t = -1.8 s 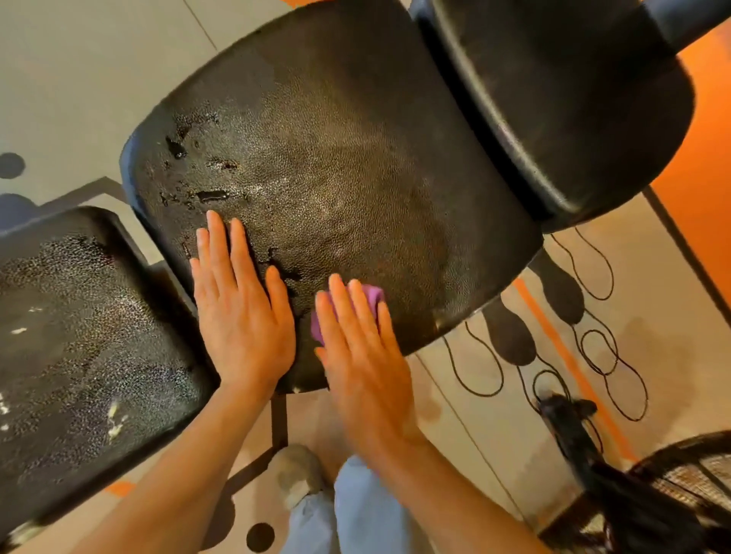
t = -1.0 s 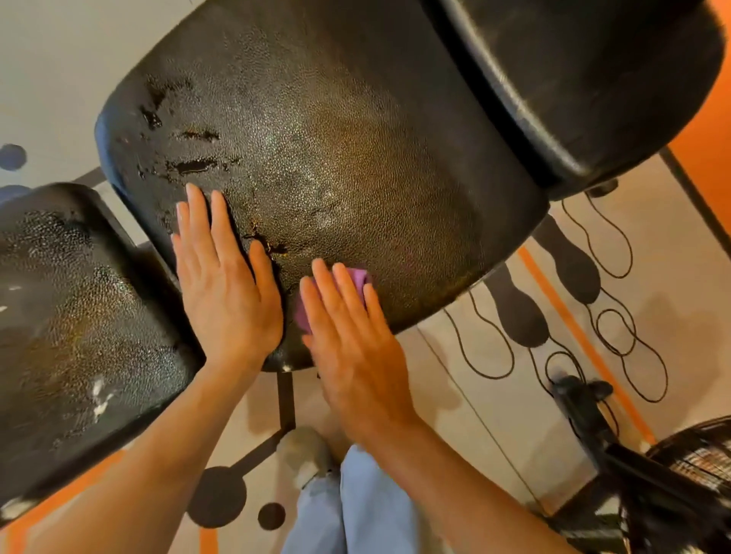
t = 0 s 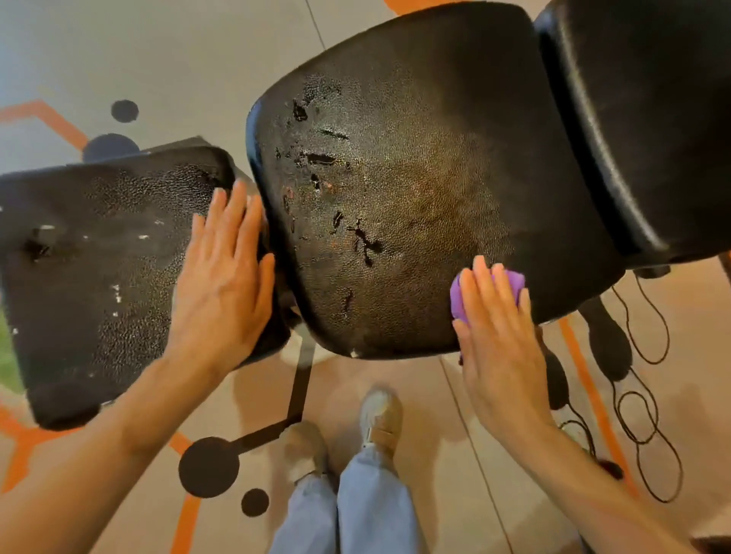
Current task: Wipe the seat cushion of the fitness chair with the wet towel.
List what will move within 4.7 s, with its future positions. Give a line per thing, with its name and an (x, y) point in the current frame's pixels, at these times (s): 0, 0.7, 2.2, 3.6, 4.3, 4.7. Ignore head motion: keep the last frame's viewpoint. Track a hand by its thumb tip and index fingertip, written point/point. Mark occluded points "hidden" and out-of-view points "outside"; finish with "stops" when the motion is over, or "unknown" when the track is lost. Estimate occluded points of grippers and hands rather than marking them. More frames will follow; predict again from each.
purple towel: (485, 297) (372, 328) (309, 203) (309, 213) (306, 183) (339, 169)
left hand: (264, 250)/(246, 193) (242, 262)/(218, 209) (240, 262)/(216, 209) (217, 201)/(183, 146) (220, 202)/(188, 153) (220, 202)/(188, 155)
right hand: (465, 317)/(471, 269) (387, 360)/(345, 318) (305, 236)/(295, 189) (301, 247)/(283, 206) (295, 209)/(285, 165) (330, 196)/(319, 152)

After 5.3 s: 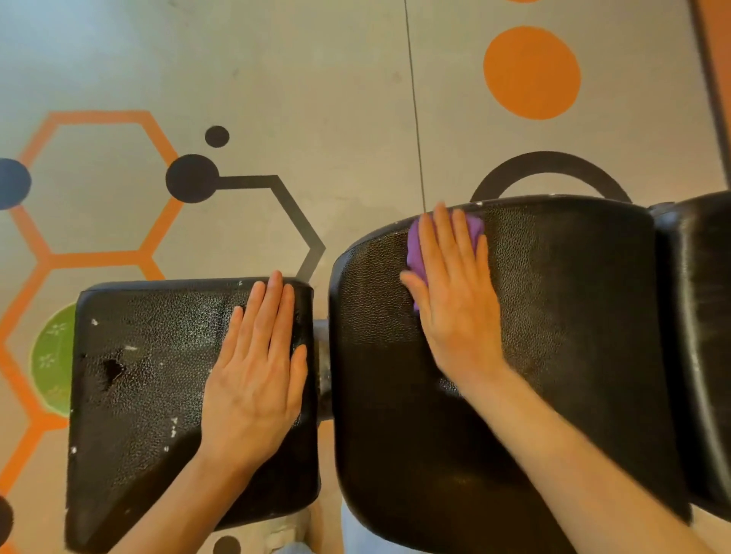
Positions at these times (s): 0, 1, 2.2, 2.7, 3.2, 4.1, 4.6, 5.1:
purple towel: (444, 247) (565, 224) (576, 188) (616, 187) (557, 188) (513, 196) (505, 188) (404, 225)
left hand: (299, 344)/(283, 289) (458, 237)/(442, 182) (478, 189)/(475, 203) (482, 193)/(478, 202) (417, 221)/(394, 187) (405, 230)/(378, 191) (382, 247)/(352, 201) (367, 267)/(340, 226)
right hand: (411, 271)/(437, 222) (537, 246)/(564, 189) (563, 190)/(552, 179) (612, 175)/(581, 185) (538, 185)/(527, 179) (508, 194)/(493, 183) (494, 173)/(485, 195) (392, 257)/(390, 212)

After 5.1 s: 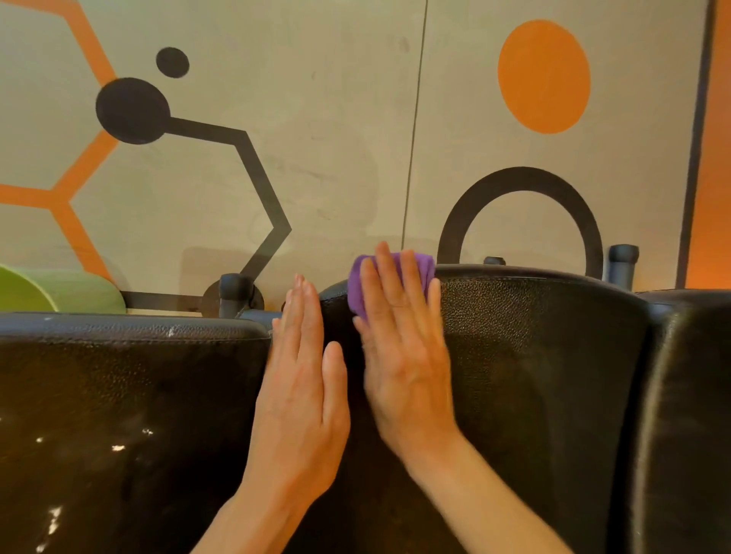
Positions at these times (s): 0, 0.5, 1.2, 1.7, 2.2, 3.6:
purple towel: (389, 283) (440, 273) (324, 290) (308, 354) (306, 496) outside
left hand: (337, 343)/(311, 276) (338, 373)/(308, 283) (224, 418)/(211, 334) (219, 430)/(208, 348) (218, 432)/(203, 348) outside/(306, 520)
right hand: (369, 318)/(376, 264) (430, 283)/(419, 256) (304, 321)/(306, 282) (284, 394)/(282, 359) (271, 528)/(267, 505) outside

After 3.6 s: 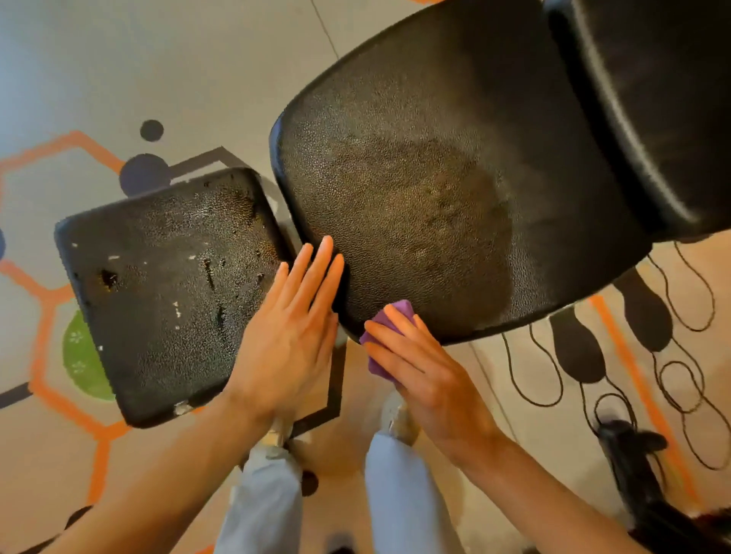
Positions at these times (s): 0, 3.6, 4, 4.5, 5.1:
purple towel: (388, 336) (567, 317) (590, 310) (570, 322) (550, 320)
left hand: (335, 311)/(338, 257) (532, 296)/(578, 277) stops
right hand: (388, 358)/(369, 329) (573, 318)/(590, 302) (591, 313)/(603, 293) (568, 321)/(599, 307) (547, 318)/(576, 305)

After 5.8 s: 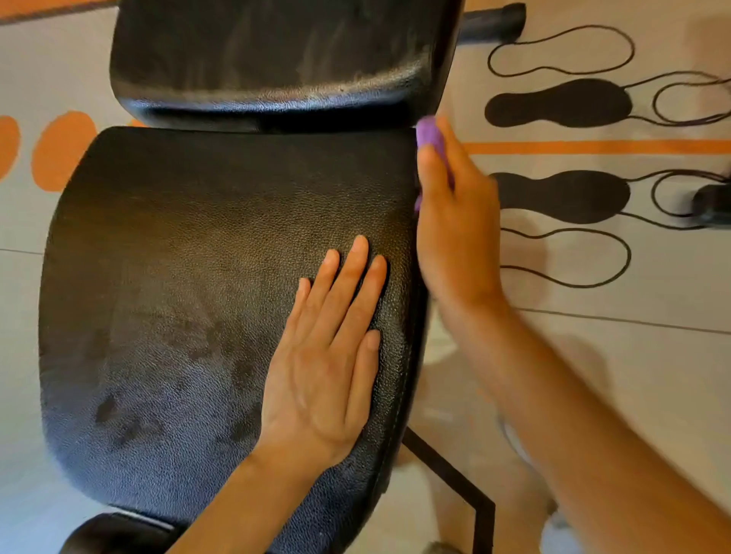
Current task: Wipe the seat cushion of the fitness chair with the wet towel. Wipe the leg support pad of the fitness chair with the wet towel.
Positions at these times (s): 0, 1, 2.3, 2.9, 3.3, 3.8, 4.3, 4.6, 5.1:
purple towel: (431, 148) (409, 401) outside outside outside outside outside outside outside
left hand: (370, 321)/(374, 253) (373, 319)/(375, 252) outside outside outside outside outside outside outside
right hand: (431, 151)/(420, 124) (396, 419)/(429, 353) outside outside/(104, 537) outside/(101, 530) outside/(90, 529) outside outside outside

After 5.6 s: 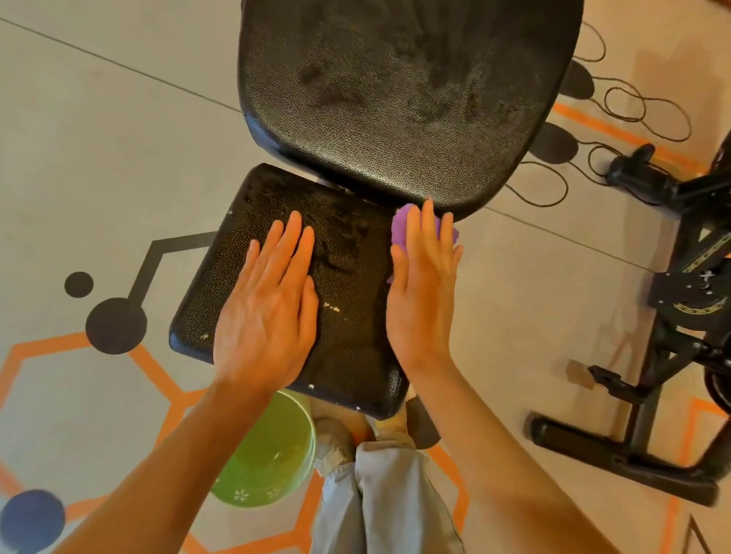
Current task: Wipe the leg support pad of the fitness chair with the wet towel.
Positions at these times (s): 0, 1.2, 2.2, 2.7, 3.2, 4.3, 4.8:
purple towel: (420, 233) (320, 310) (302, 242) (252, 258) (253, 194) (198, 223) (210, 223)
left hand: (308, 274)/(305, 226) (244, 273)/(240, 222) (255, 269)/(247, 221) (191, 303)/(189, 256) (193, 299)/(193, 260) (199, 334)/(170, 288) (154, 365)/(123, 320)
right hand: (405, 246)/(415, 208) (295, 345)/(303, 287) (275, 259)/(282, 221) (237, 275)/(235, 226) (243, 213)/(252, 166) (186, 244)/(197, 250) (194, 226)/(204, 228)

